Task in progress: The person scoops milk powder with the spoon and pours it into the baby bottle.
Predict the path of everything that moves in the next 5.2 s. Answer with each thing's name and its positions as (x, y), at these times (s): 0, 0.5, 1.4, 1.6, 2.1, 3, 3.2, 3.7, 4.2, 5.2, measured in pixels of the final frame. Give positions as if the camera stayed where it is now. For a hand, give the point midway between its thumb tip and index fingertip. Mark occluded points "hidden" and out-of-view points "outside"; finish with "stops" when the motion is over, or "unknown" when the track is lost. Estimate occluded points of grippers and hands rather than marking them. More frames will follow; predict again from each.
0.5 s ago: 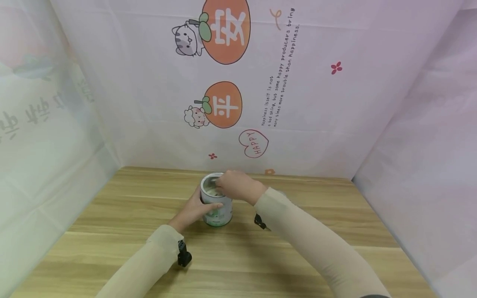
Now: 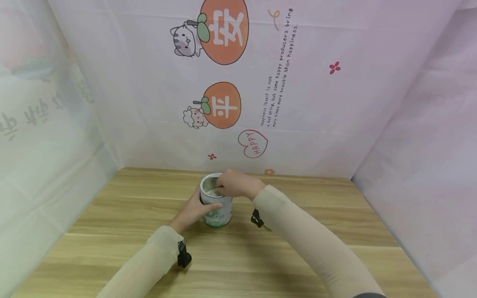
metal measuring spoon: (218, 190) (217, 191) (220, 185) (222, 184) (223, 184) (225, 182) (226, 181) (232, 178) (238, 177) (263, 179)
right hand: (223, 194) (224, 190) (230, 180) (234, 181) (236, 181) (239, 179) (240, 178) (248, 174) (254, 174) (280, 177)

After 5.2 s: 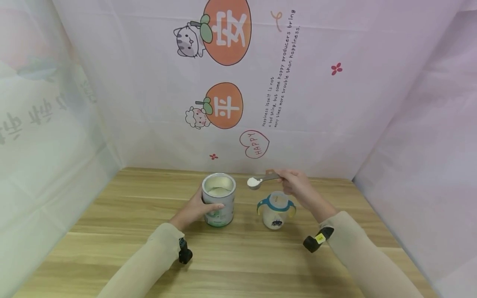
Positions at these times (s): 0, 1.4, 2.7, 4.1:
metal measuring spoon: (265, 179) (292, 192) (287, 199) (287, 202)
right hand: (282, 177) (309, 191) (299, 203) (300, 212)

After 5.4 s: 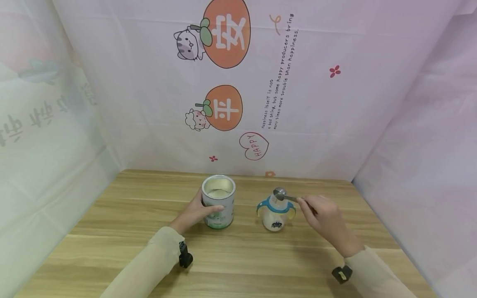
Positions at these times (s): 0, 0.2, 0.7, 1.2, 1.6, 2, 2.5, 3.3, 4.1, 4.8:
metal measuring spoon: (289, 198) (290, 197) (287, 195) (281, 189) (267, 182) (256, 179) (240, 178) (229, 183) (222, 189) (215, 188)
right hand: (305, 205) (306, 204) (305, 197) (298, 190) (285, 183) (272, 178) (256, 176) (239, 178) (230, 187) (225, 187)

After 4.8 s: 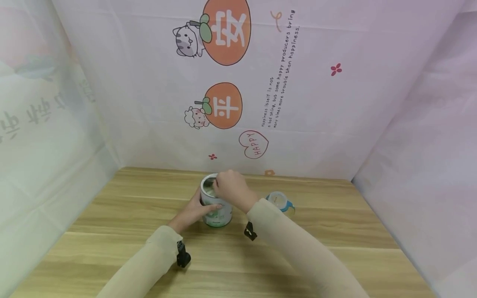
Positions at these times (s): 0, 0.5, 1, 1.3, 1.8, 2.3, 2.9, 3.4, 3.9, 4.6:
metal measuring spoon: (214, 187) (212, 187) (210, 187) (209, 188) (210, 189) (213, 187) (220, 182) (224, 180) (226, 181) (233, 179)
right hand: (224, 185) (220, 186) (220, 186) (219, 188) (220, 186) (221, 183) (232, 179) (239, 178) (241, 178) (249, 176)

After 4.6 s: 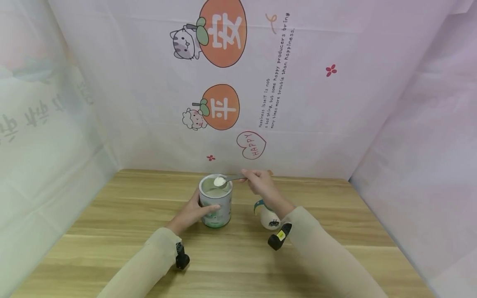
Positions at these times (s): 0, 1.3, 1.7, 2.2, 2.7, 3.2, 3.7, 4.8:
metal measuring spoon: (231, 179) (266, 179) (278, 184) (289, 189) (290, 193) (287, 197) (285, 199) (284, 201)
right hand: (247, 176) (282, 179) (293, 182) (303, 188) (304, 191) (300, 197) (296, 203) (294, 209)

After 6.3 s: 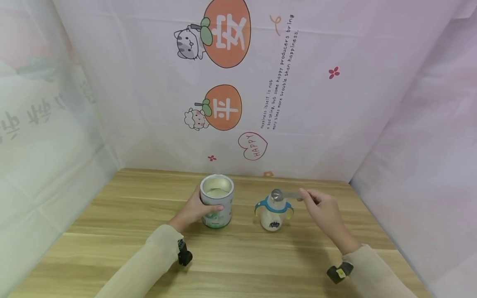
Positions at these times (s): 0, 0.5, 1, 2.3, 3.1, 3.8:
metal measuring spoon: (288, 195) (291, 194) (284, 192) (244, 181) (230, 183) (223, 186)
right hand: (304, 196) (306, 194) (300, 192) (260, 180) (241, 178) (232, 184)

